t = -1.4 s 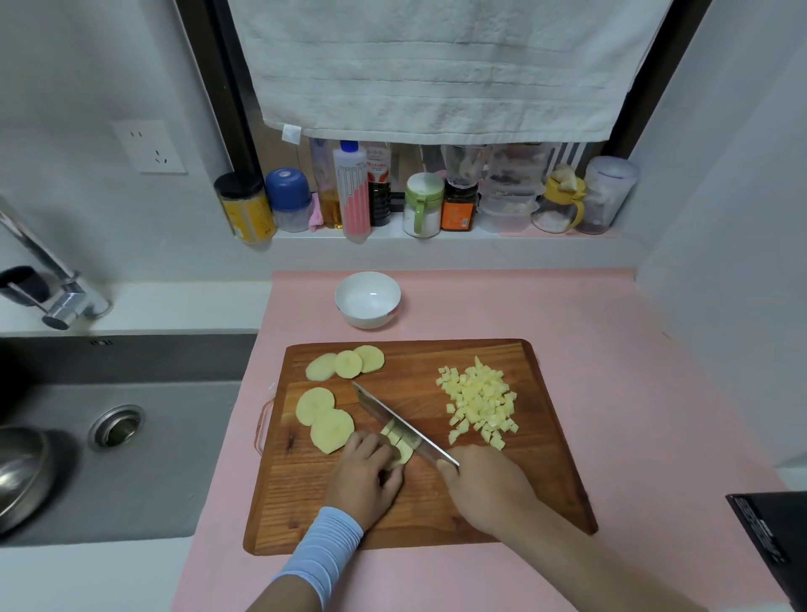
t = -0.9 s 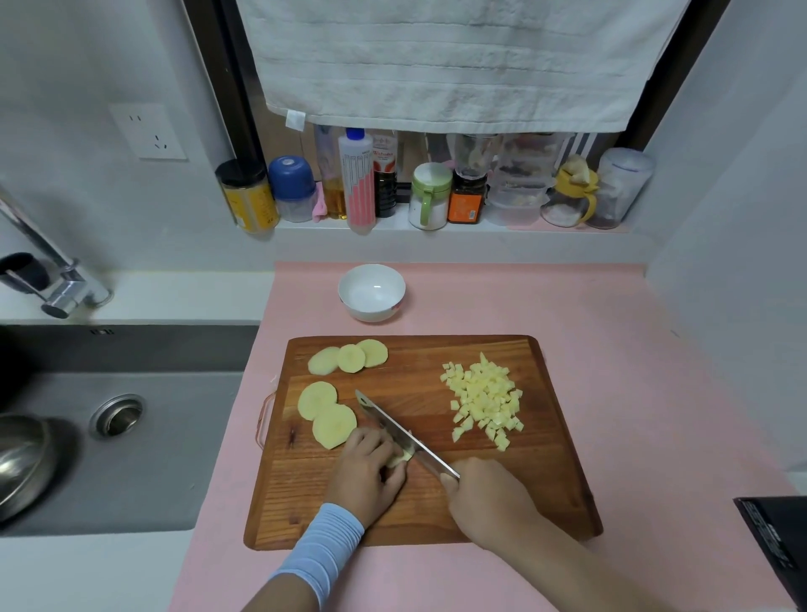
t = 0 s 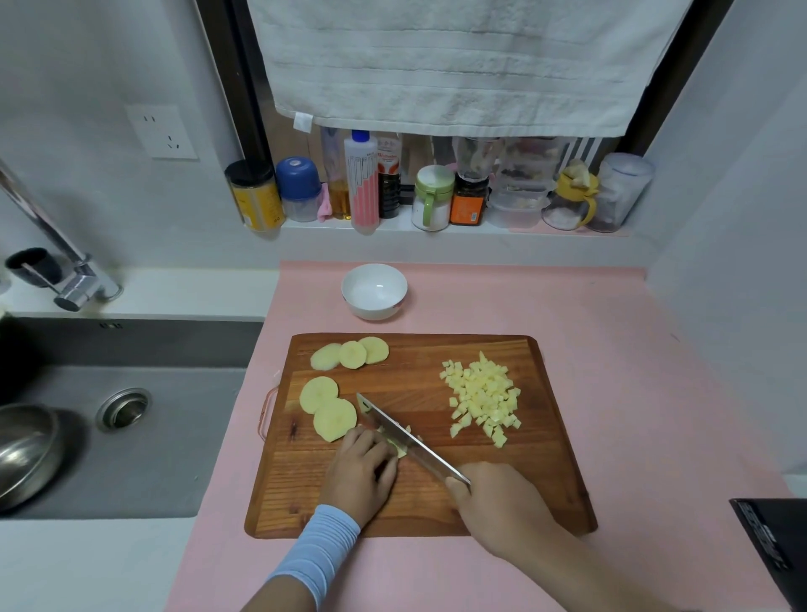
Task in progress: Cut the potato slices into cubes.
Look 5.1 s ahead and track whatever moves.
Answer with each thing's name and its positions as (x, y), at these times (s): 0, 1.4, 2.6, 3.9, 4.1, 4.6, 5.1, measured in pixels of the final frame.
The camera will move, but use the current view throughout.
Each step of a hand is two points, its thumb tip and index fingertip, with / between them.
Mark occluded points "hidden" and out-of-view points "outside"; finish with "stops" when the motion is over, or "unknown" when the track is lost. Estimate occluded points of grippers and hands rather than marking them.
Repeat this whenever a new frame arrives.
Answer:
steel kitchen cleaver: (424, 448) (425, 459) (463, 423) (453, 398) (449, 395) (443, 392) (431, 400)
potato slice cut in strips: (400, 443) (401, 437) (426, 417) hidden hidden hidden hidden
round potato slice: (334, 419) (334, 419) (334, 419) (406, 413) (407, 414) (413, 417) (414, 422)
left hand: (394, 458)/(391, 460) (387, 458)/(387, 462) (423, 433)/(417, 412) (422, 420)/(396, 394) (396, 438)/(407, 400) (412, 439)/(407, 409) (412, 446)/(409, 434)
right hand: (450, 473)/(464, 503) (452, 483)/(468, 513) (490, 455)/(503, 486) (472, 420)/(479, 447) (469, 414)/(471, 439) (464, 411)/(470, 434) (450, 417)/(458, 443)

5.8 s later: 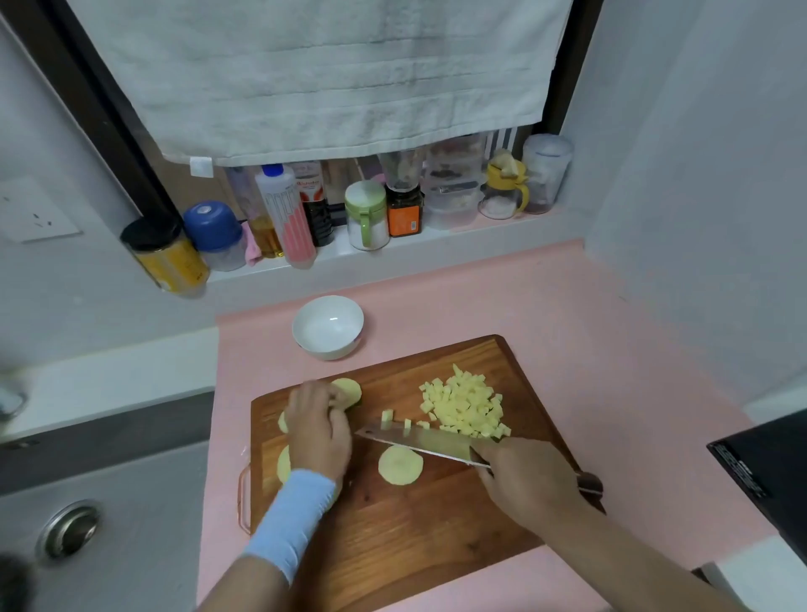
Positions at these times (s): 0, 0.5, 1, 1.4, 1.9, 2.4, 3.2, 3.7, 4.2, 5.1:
steel kitchen cleaver: (444, 445) (475, 432) (482, 425) (478, 424) (427, 452) (429, 459) (412, 452) (420, 465) (407, 458) (387, 452)
left hand: (331, 412)/(342, 404) (430, 394)/(437, 392) (446, 384)/(449, 392) (383, 359)/(396, 357) (408, 484)/(405, 476) (409, 488)/(410, 476) (407, 485)/(405, 481) stops
right hand: (474, 461)/(469, 447) (513, 448)/(510, 447) (522, 432)/(510, 432) (496, 423)/(501, 438) (453, 459)/(461, 481) (458, 471)/(457, 488) (439, 463)/(446, 483) (448, 481)/(450, 503) (435, 475)/(447, 493) (415, 478)/(426, 501)

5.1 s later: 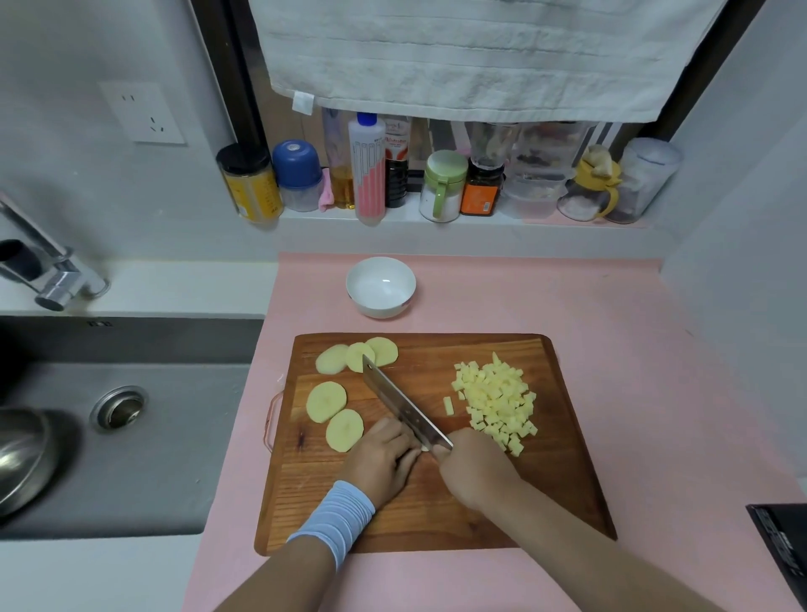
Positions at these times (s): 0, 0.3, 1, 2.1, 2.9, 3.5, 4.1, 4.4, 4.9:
steel kitchen cleaver: (414, 414) (417, 414) (464, 390) (455, 414) (448, 424) (437, 424) (435, 436) (436, 440) (426, 429)
round potato slice: (419, 443) (422, 445) (428, 441) (432, 436) (434, 436) (430, 442) (432, 438) (430, 435) (426, 439)
left hand: (419, 447)/(419, 448) (416, 447)/(417, 448) (427, 452)/(428, 418) (445, 448)/(416, 413) (424, 461)/(419, 455) (424, 459)/(423, 453) (419, 458)/(422, 459) (418, 458)/(421, 459) (413, 459)/(414, 460)
right hand: (435, 445)/(440, 469) (438, 444)/(445, 467) (480, 413)/(487, 447) (475, 434)/(478, 460) (468, 443)/(465, 464) (458, 450)/(459, 471) (457, 459)/(455, 478) (459, 466)/(462, 490) (448, 457)/(449, 480)

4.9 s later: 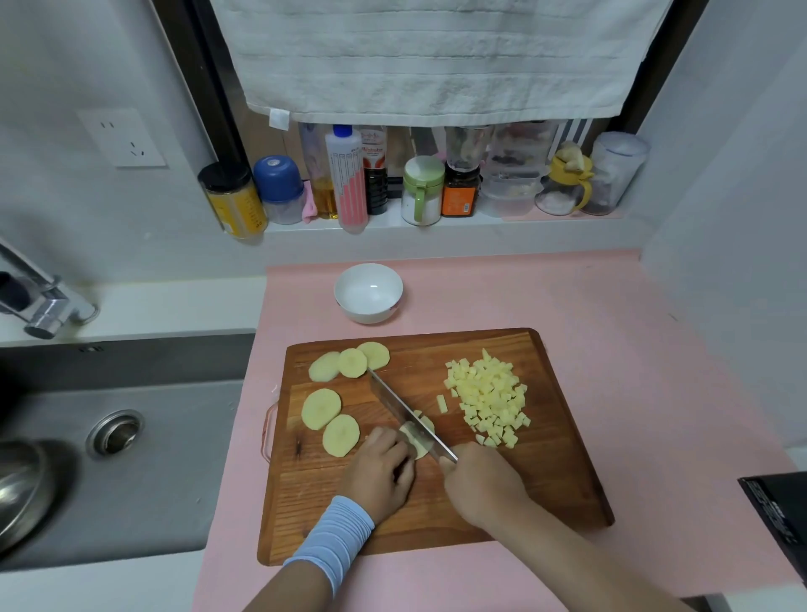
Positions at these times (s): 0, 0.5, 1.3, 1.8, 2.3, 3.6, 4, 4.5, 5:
steel kitchen cleaver: (420, 427) (423, 443) (435, 439) (471, 399) (425, 420) (440, 413) (435, 430) (431, 418) (425, 420)
round potato slice: (417, 434) (419, 432) (439, 422) (450, 416) (461, 407) stops
round potato slice: (340, 435) (340, 435) (340, 435) (340, 435) (344, 431) (421, 428) stops
left hand: (410, 458)/(410, 459) (409, 456)/(411, 459) (409, 456)/(411, 455) (431, 425)/(427, 406) (340, 430)/(334, 415) (422, 449)/(420, 442) stops
right hand: (443, 452)/(445, 475) (451, 466)/(453, 489) (459, 455)/(466, 482) (491, 421)/(498, 448) (447, 442)/(456, 472) (463, 432)/(466, 456) (462, 448)/(463, 467) (455, 443)/(461, 466) (451, 439)/(455, 464)

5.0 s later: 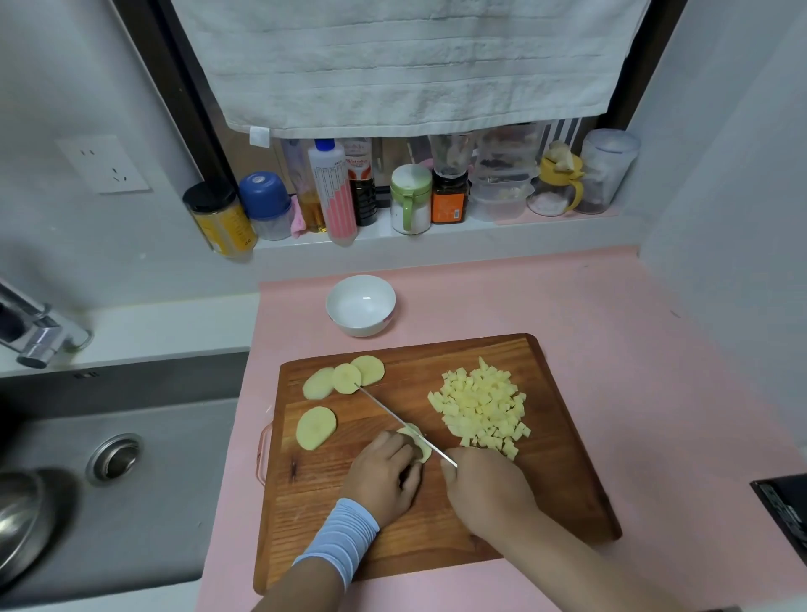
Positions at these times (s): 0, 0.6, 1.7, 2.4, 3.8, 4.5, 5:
steel kitchen cleaver: (420, 437) (432, 446) (431, 456) (409, 443) (431, 421) (420, 438) (443, 388)
round potato slice: (416, 443) (421, 449) (418, 453) (410, 449) hidden (400, 414) (384, 411)
left hand: (417, 462)/(416, 462) (417, 461)/(419, 460) (414, 463)/(410, 467) (410, 462)/(408, 468) (315, 424)/(331, 414) (399, 415)/(392, 424) (386, 412)/(380, 413)
right hand: (447, 456)/(452, 481) (458, 472)/(465, 499) (459, 479)/(471, 509) (437, 468)/(437, 490) (455, 433)/(456, 444) (458, 432)/(438, 417) (472, 410)/(484, 434)

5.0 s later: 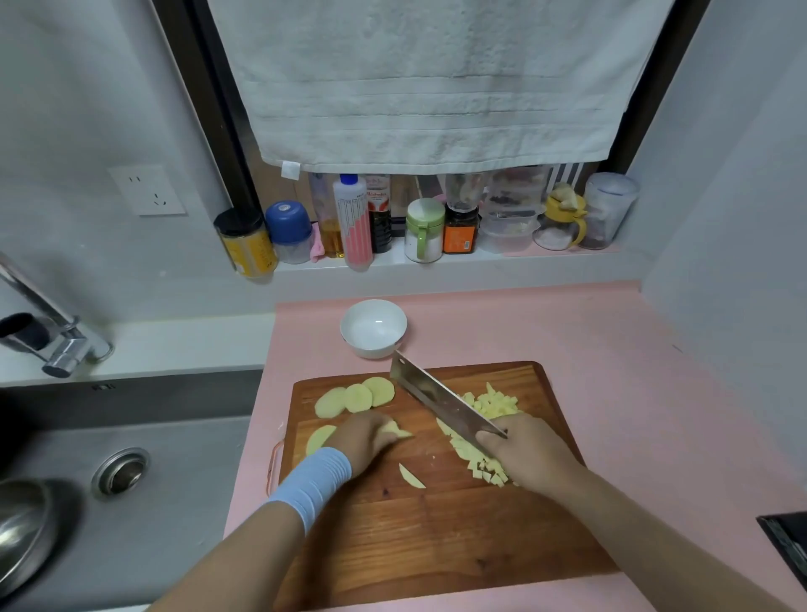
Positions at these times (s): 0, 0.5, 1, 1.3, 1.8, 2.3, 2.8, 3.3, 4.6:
steel kitchen cleaver: (454, 409) (453, 439) (445, 465) (436, 470) (425, 485) (418, 471) (413, 463) (422, 489) (411, 489)
round potato slice: (395, 432) (414, 464) (410, 473) (406, 478) (409, 476) (409, 477) (408, 477) (405, 484) (402, 483)
left hand: (396, 433)/(391, 434) (425, 489)/(423, 439) (415, 488)/(407, 450) (416, 494)/(404, 460) (409, 492)/(407, 493) (407, 489)/(406, 493) (404, 492)/(402, 494) (404, 493)/(405, 496) (387, 494)/(388, 498)
right hand: (482, 432)/(494, 456) (474, 463)/(474, 484) (468, 488)/(470, 510) (459, 491)/(463, 515) (451, 501)/(446, 514) (440, 497)/(440, 517) (436, 486)/(438, 508) (448, 510)/(447, 527) (433, 513)/(436, 535)

